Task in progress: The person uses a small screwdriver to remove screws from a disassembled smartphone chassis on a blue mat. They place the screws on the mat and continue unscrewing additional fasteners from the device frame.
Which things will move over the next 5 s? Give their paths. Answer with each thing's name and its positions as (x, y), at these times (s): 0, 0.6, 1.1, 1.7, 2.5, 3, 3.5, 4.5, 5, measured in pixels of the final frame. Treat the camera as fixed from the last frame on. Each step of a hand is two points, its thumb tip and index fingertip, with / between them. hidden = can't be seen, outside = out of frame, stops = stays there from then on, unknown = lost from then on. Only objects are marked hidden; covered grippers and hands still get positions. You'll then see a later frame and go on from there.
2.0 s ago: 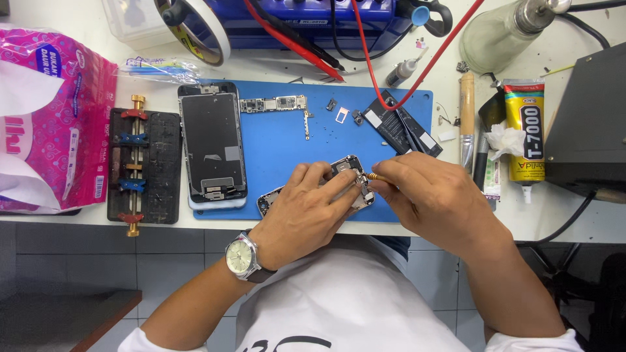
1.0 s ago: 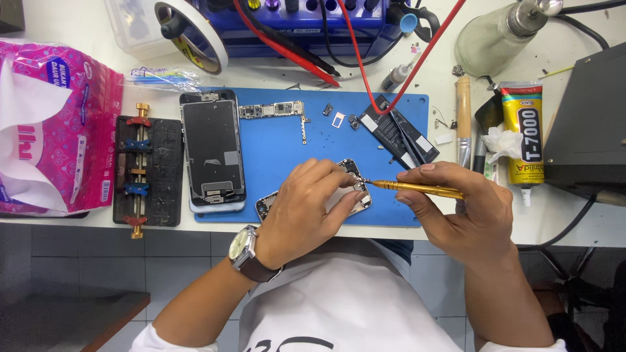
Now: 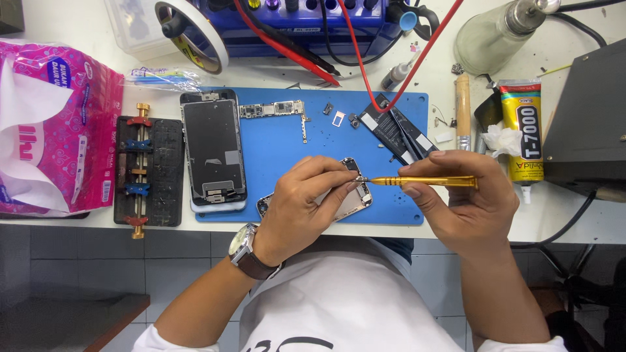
gold precision screwdriver: (424, 181) (425, 173) (426, 172) (425, 173) (422, 174) (416, 172) (403, 172) (387, 175) (374, 174)
left hand: (353, 184)/(358, 176) (355, 187)/(360, 177) (354, 185)/(356, 171) (357, 186)/(358, 177) (354, 186)/(354, 177) (346, 191)/(347, 180) (334, 185)/(349, 178) (335, 188)/(348, 177) (337, 191)/(346, 185)
right hand: (405, 187)/(435, 160) (409, 178)/(437, 144) (410, 176)/(439, 145) (410, 176)/(439, 144) (404, 177)/(436, 144) (400, 175)/(424, 145) (386, 174)/(401, 147) (376, 180)/(376, 163) (367, 175)/(360, 155)

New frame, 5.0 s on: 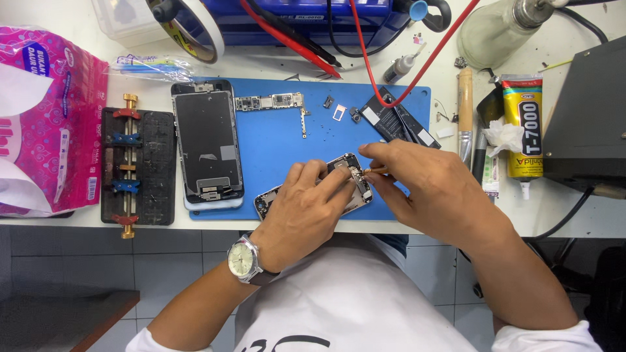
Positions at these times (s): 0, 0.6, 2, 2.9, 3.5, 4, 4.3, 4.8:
gold precision screwdriver: (379, 171) (376, 167) (379, 168) (381, 171) (379, 172) (404, 155) (379, 143) (402, 137)
left hand: (339, 188)/(348, 182) (357, 197)/(349, 186) (357, 204)/(353, 186) (358, 199)/(349, 185) (358, 202)/(348, 183) (357, 203)/(342, 192) (351, 207)/(344, 194) (350, 204)/(346, 199)
right hand: (372, 173)/(365, 152) (361, 174)/(364, 147) (375, 171)/(376, 161) (378, 175)/(381, 163) (377, 176)/(376, 170) (388, 159)/(402, 142) (365, 142)/(384, 132) (392, 137)/(420, 120)

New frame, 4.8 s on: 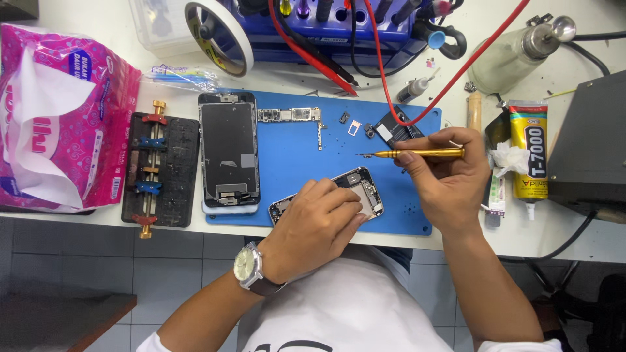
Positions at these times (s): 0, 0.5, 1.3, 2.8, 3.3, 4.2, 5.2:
gold precision screwdriver: (416, 154) (426, 159) (431, 165) (425, 163) (422, 162) (421, 164) (422, 176)
left hand: (363, 215)/(359, 210) (371, 171)/(371, 167) (370, 176)/(375, 175) (366, 174)/(370, 174) (364, 175)/(367, 176) (378, 175)/(374, 171) (361, 178)/(364, 181)
right hand: (405, 152)/(433, 138) (427, 155)/(446, 141) (426, 162)/(450, 144) (418, 159)/(441, 139) (416, 156)/(436, 140) (416, 157)/(436, 140) (400, 176)/(433, 156)

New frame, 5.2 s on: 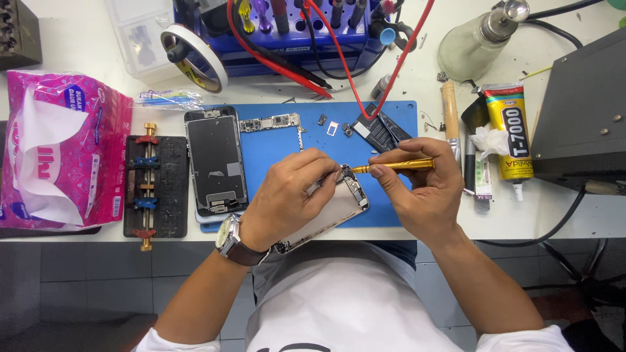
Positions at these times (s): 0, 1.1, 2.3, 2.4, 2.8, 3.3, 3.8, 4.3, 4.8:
gold precision screwdriver: (394, 166) (407, 168) (389, 176) (389, 176) (386, 176) (363, 179) stops
left hand: (336, 174)/(339, 176) (332, 166)/(335, 169) (347, 199)/(348, 190) (345, 200)/(346, 191) (345, 202)/(345, 193) (346, 201)/(344, 193) (348, 203)/(345, 197) (349, 213)/(348, 201) (345, 217)/(346, 207)
right hand: (374, 168)/(401, 146) (393, 170)/(425, 148) (379, 181)/(381, 148) (378, 181)/(381, 150) (377, 183)/(378, 151) (369, 185)/(354, 171) (362, 182)/(352, 159) stops

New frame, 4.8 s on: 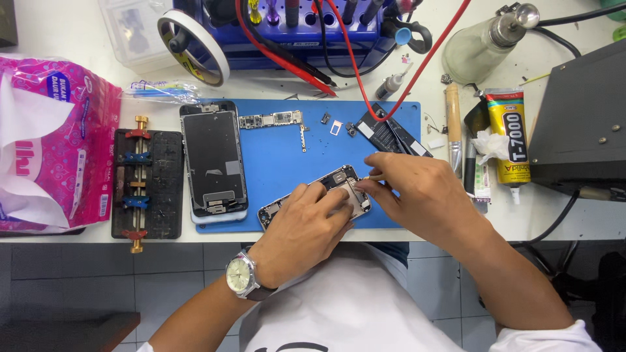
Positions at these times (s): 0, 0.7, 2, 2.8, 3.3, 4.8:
gold precision screwdriver: (374, 178) (369, 181) (391, 151) (404, 147) (409, 157) (387, 169)
left hand: (349, 220)/(350, 210) (349, 217)/(353, 206) (304, 159)/(311, 150) (308, 147)/(312, 148) (323, 147)/(324, 158) (311, 153)/(317, 163)
right hand: (367, 183)/(364, 163) (373, 184)/(361, 177) (380, 155)/(403, 134) (396, 148)/(419, 126) (400, 160)/(428, 137) (378, 173)/(406, 154)

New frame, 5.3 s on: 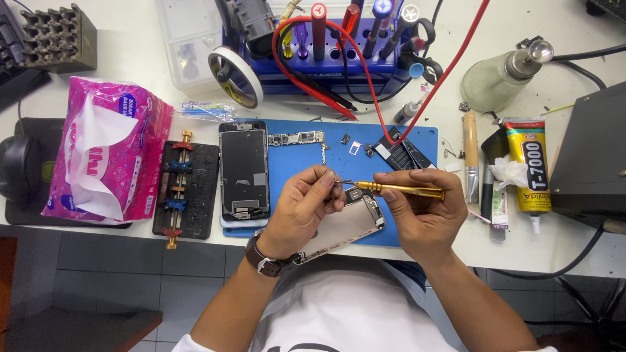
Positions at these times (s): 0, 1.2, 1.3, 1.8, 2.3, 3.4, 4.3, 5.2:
gold precision screwdriver: (395, 189) (427, 186) (428, 186) (428, 189) (423, 189) (414, 207) (390, 212) (388, 205)
left hand: (331, 174)/(337, 182) (365, 187)/(368, 188) (365, 187)/(369, 188) (358, 180)/(363, 192) (358, 180)/(360, 191) (356, 215)/(361, 211) (356, 224)/(362, 218) (357, 228)/(362, 219)
right hand: (387, 190)/(415, 177) (426, 185)/(449, 168) (429, 185)/(450, 169) (428, 189)/(455, 173) (419, 190)/(447, 171) (403, 212)/(405, 183) (390, 219)/(374, 202) (384, 208)/(378, 191)

